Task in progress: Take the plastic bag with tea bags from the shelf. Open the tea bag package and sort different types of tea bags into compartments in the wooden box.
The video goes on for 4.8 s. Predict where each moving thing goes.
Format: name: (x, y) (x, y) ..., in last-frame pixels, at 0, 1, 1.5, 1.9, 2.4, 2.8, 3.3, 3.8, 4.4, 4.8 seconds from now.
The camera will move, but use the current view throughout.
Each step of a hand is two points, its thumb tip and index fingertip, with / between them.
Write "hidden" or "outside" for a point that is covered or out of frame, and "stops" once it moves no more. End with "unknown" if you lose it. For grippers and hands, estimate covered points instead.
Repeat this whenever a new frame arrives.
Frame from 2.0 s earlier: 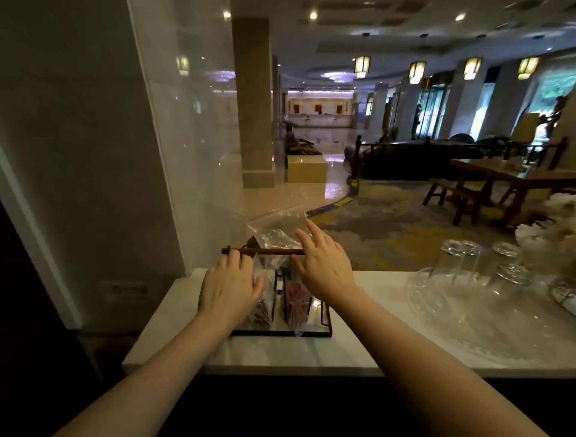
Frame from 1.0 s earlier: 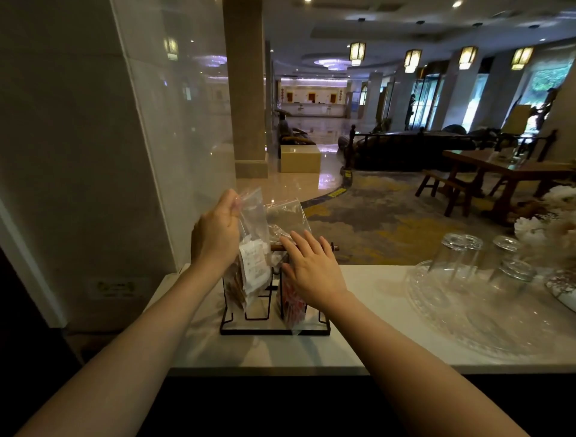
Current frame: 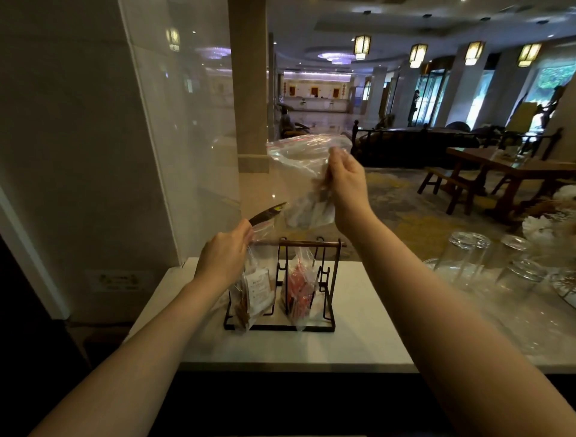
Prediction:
clear zip bag for brown and white tea packets: (254, 284) (252, 309) (248, 323) (254, 327) (270, 421) outside outside outside stops
clear zip bag for red tea packets: (301, 288) (304, 272) (302, 279) (320, 312) outside outside outside outside outside outside
clear zip bag for grey-green tea packets: (306, 180) (305, 343) (289, 346) (328, 394) outside outside outside outside outside outside
left hand: (249, 230)/(246, 235) (258, 275)/(254, 286) (266, 280)/(260, 290) (266, 277)/(266, 281) (265, 320)/(262, 341) outside outside outside outside outside
right hand: (330, 149)/(319, 165) (297, 287)/(298, 278) (290, 281)/(291, 282) (331, 273)/(345, 279) (341, 414)/(350, 414) outside outside outside outside outside

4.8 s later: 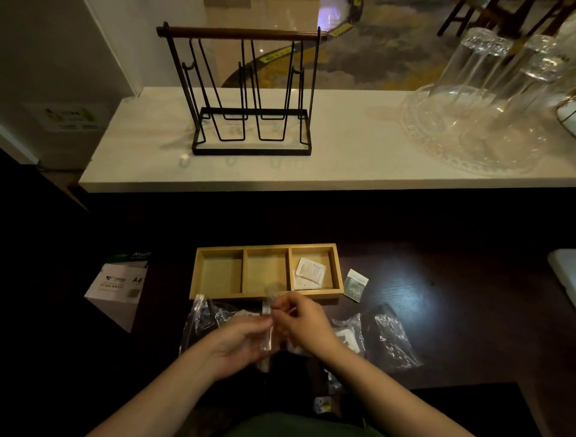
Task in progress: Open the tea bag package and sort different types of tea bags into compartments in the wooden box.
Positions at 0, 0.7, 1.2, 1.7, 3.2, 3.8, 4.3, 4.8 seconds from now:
clear zip bag for red tea packets: (272, 324) (264, 329) (273, 338) (274, 337) (262, 322) (202, 281) (185, 269) (193, 259)
left hand: (276, 324)/(281, 319) (266, 327)/(271, 329) (270, 331)/(270, 341) (273, 326)/(273, 337) (243, 293)/(254, 300) (157, 265)/(176, 273) (145, 233)/(153, 241) (162, 215)/(167, 222)
right hand: (272, 312)/(271, 306) (258, 341)/(260, 306) (275, 338)/(270, 336) (270, 328)/(263, 322) (253, 285)/(256, 281) (246, 246)/(244, 241) (232, 268)/(232, 261) (239, 268)/(237, 259)

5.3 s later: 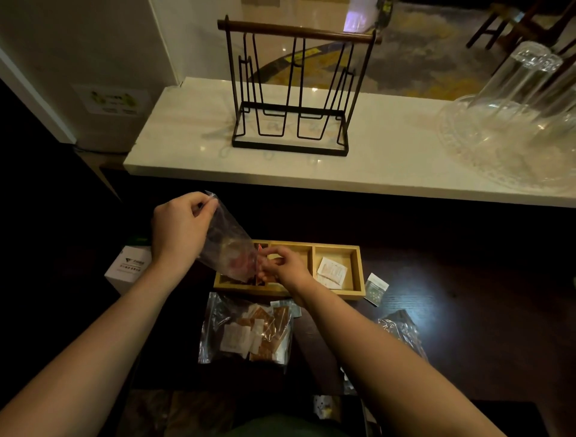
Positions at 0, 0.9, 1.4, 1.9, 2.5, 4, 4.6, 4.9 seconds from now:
clear zip bag for red tea packets: (229, 245) (264, 255) (404, 253) (415, 251) stops
clear zip bag for grey-green tea packets: (394, 338) (394, 338) (394, 338) (395, 353) (352, 334) (321, 334) (331, 324) (348, 328)
left hand: (213, 196)/(213, 206) (217, 211)/(223, 216) (272, 277)/(276, 277) (282, 333)/(293, 313) (319, 313)/(318, 319) (281, 305)/(283, 320) (304, 294)/(303, 312) (285, 282)/(288, 289)
right hand: (265, 263)/(260, 254) (298, 254)/(298, 258) (393, 277)/(391, 277) (397, 320)/(415, 337) (322, 327)/(313, 317) (325, 299)/(330, 303) (302, 331)/(306, 308) (311, 293)/(316, 296)

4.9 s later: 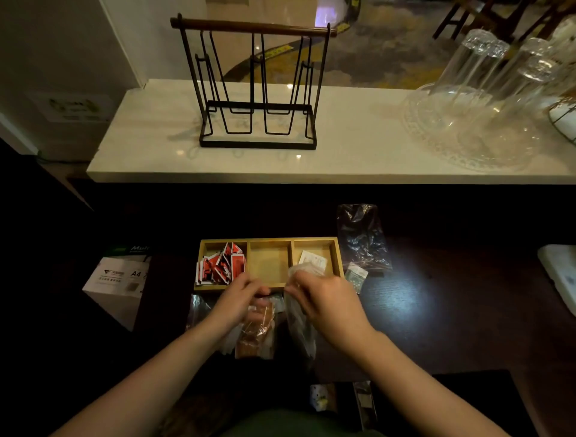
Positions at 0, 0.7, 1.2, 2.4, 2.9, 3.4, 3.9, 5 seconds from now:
clear zip bag for brown and white tea packets: (239, 329) (239, 329) (239, 329) (239, 329) (238, 332) (254, 337) (279, 329) (278, 330)
clear zip bag for grey-green tea packets: (301, 311) (263, 275) (238, 260) (344, 229) (372, 251) (395, 265) stops
left hand: (262, 278)/(267, 285) (217, 269)/(233, 276) (192, 248)/(198, 265) (204, 286)/(199, 287) (196, 321)/(201, 327) (237, 318)/(234, 326) (279, 312)/(278, 316) (278, 309)/(274, 319)
right hand: (285, 285)/(292, 288) (317, 248)/(308, 260) (288, 249)/(285, 253) (367, 248)/(369, 250) (380, 282)/(376, 283) (341, 283)/(344, 281) (264, 319)/(264, 300) (276, 312)/(272, 307)

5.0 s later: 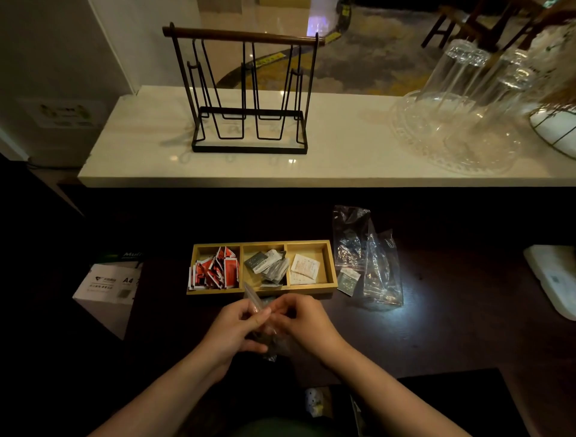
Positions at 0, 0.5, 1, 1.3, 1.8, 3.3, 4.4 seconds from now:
clear zip bag for brown and white tea packets: (265, 326) (270, 319) (273, 318) (263, 298) (246, 313) (280, 246) (277, 230)
left hand: (270, 311)/(266, 322) (245, 314)/(241, 325) (252, 305)/(244, 320) (250, 301)/(256, 306) (221, 296)/(242, 300) (257, 210)/(239, 237) (227, 215)/(237, 229)
right hand: (269, 314)/(264, 310) (311, 291)/(309, 293) (305, 283)/(298, 271) (258, 322)/(248, 293) (238, 281)/(240, 279) (315, 252)/(315, 246) (330, 231)/(329, 229)

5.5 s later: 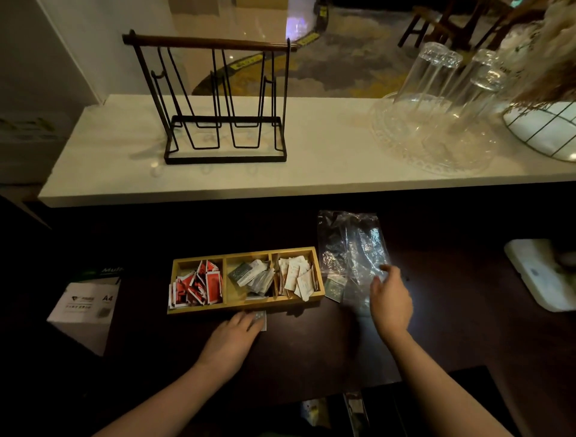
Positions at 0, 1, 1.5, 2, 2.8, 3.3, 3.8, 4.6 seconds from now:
single grey-green tea packet: (335, 287) (329, 291) (283, 290) (273, 284) hidden hidden hidden hidden
grey-green and white tea packet: (258, 320) (246, 321) (251, 306) (231, 259) (256, 267) (251, 266) (246, 265) (246, 265)
left hand: (239, 352)/(259, 321) (243, 323)/(247, 309) (246, 305)/(252, 299) (229, 262)/(229, 254) (248, 295)/(267, 262) (264, 298)/(258, 271) (221, 292)/(214, 267) (215, 281)/(206, 278)
right hand: (378, 278)/(382, 269) (336, 307)/(332, 286) (296, 299)/(284, 281) (291, 288)/(273, 280) (281, 274)/(280, 260) (276, 275)/(277, 264) (273, 285)/(276, 256) (303, 287)/(312, 258)

